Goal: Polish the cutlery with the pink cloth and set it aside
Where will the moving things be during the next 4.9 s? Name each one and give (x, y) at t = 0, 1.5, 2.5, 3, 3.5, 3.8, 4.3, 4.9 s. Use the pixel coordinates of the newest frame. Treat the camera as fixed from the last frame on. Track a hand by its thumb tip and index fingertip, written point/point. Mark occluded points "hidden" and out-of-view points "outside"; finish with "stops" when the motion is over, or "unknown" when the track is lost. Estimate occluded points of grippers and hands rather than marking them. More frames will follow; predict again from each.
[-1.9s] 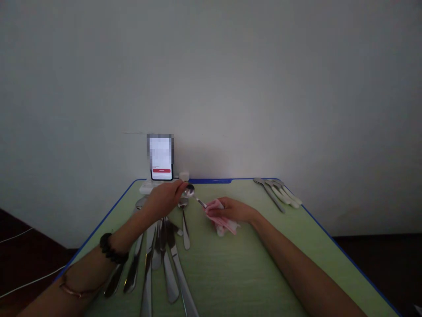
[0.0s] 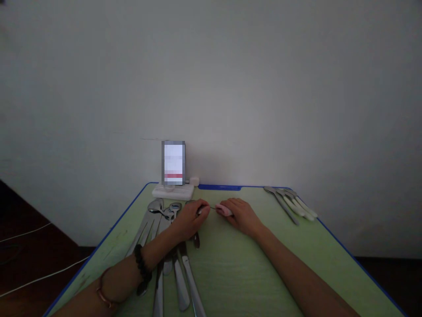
steel spoon: (215, 209) (212, 212) (212, 216) (221, 210) (222, 207) (220, 208) (211, 217) (219, 210)
left hand: (209, 206)/(211, 209) (213, 211)/(211, 212) (215, 216)/(215, 214) (213, 210)/(211, 212) (211, 208)/(210, 213) (211, 208)/(212, 212) (214, 217)/(216, 216) (214, 215)/(213, 215)
right hand: (220, 212)/(219, 207) (223, 209)/(218, 205) (216, 220)/(215, 216) (225, 212)/(223, 211) (229, 207)/(226, 201) (227, 208)/(224, 203) (218, 216)/(214, 210) (224, 208)/(219, 204)

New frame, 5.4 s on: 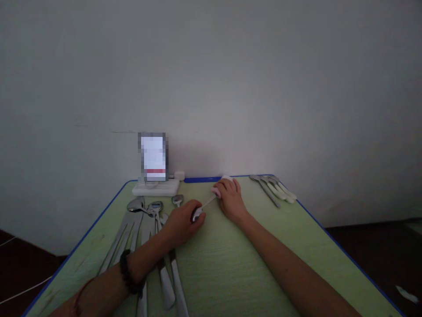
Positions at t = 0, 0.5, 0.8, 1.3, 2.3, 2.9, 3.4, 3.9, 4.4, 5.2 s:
pink cloth: (219, 188) (216, 193) (216, 195) (220, 190) (217, 195) (207, 203) (206, 207) (212, 201) (217, 195) (213, 202)
steel spoon: (209, 202) (208, 203) (208, 204) (210, 204) (209, 205) (203, 210) (201, 214) (205, 208) (211, 198) (206, 207)
left hand: (203, 212)/(202, 209) (201, 214)/(201, 211) (200, 215)/(201, 212) (201, 218)/(202, 215) (200, 220)/(201, 217) (199, 219)/(202, 217) (200, 219)/(202, 217) (202, 216)/(201, 213) (183, 202)/(179, 196) (165, 210)/(163, 208)
right hand: (219, 192)/(213, 187) (215, 196)/(210, 192) (216, 198)/(209, 194) (221, 192)/(213, 191) (217, 194)/(213, 196) (207, 203)/(205, 203) (206, 205)/(204, 207) (210, 199)/(208, 202) (217, 193)/(214, 196) (213, 198)/(210, 201)

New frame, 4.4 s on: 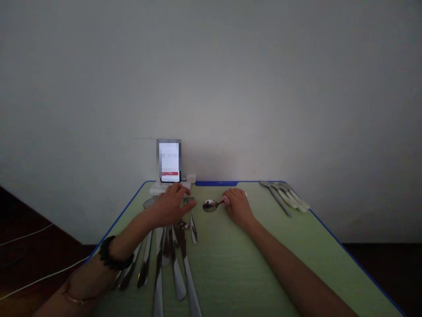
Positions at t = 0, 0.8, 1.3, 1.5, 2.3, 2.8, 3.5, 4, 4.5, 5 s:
pink cloth: (226, 200) (222, 206) (238, 196) (235, 200) (234, 189) (227, 179) (231, 183) (246, 177) (251, 201) (262, 188)
steel spoon: (220, 203) (216, 211) (231, 189) (227, 186) (210, 185) (205, 178) (212, 180) (214, 175) (218, 192) (227, 174)
left hand: (195, 205)/(191, 199) (179, 211)/(176, 209) (226, 194)/(224, 182) (232, 193)/(225, 172) (197, 177)/(195, 186) (194, 169)/(188, 184) (207, 171)/(200, 188) (195, 164)/(185, 183) (202, 174)/(190, 196) (192, 162)/(195, 165)
right hand: (227, 198)/(223, 200) (222, 202)/(220, 205) (235, 198)/(232, 199) (236, 206)/(233, 204) (227, 189)/(223, 196) (220, 178)/(217, 184) (223, 181)/(221, 192) (238, 178)/(233, 187) (245, 200)/(241, 209) (255, 185)/(247, 195)

